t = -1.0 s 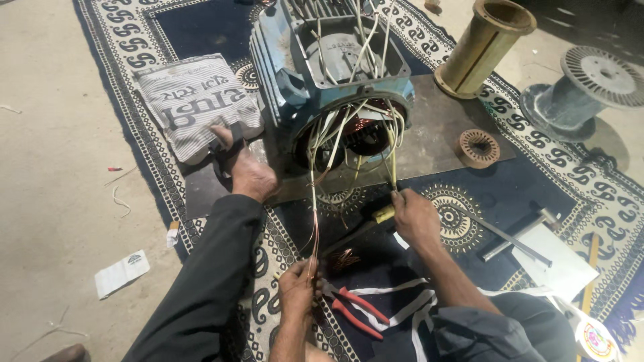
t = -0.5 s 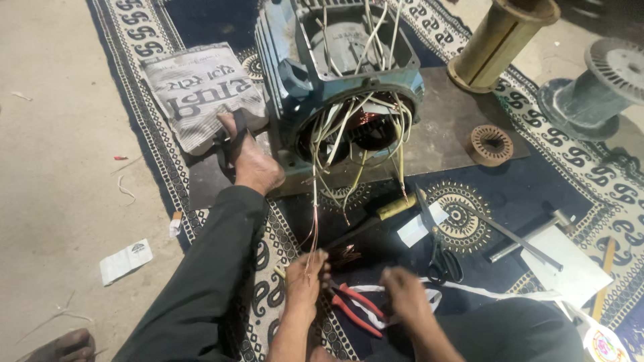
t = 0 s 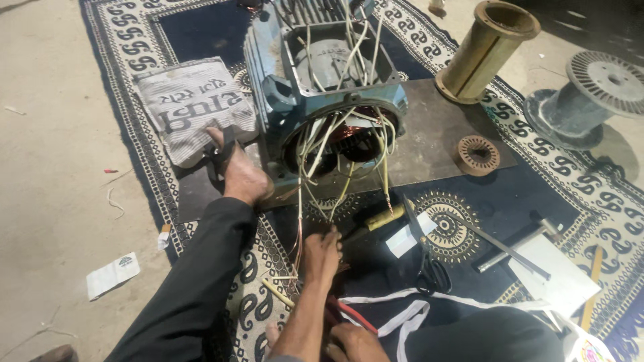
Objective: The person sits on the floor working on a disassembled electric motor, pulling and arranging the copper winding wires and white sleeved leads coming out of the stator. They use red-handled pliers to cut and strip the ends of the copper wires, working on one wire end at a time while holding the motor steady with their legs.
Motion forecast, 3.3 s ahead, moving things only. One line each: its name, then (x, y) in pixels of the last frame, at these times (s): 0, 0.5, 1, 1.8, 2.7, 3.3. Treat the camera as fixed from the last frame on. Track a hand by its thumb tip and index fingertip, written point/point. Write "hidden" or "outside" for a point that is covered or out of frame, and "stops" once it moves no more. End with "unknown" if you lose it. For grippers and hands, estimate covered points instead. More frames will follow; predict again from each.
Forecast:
white-sleeved copper wire lead: (300, 220) (297, 220) (295, 221) (286, 220) (281, 225) (291, 233)
left hand: (337, 229)/(342, 237) (313, 269)/(312, 273) (278, 239)/(283, 245) (283, 227)/(289, 249) (271, 277)/(279, 298) (289, 300)/(275, 295)
right hand: (326, 346)/(334, 338) (321, 355)/(329, 342) (319, 358)/(323, 345) (314, 357)/(317, 345) (326, 337)/(341, 297) (347, 334)/(345, 299)

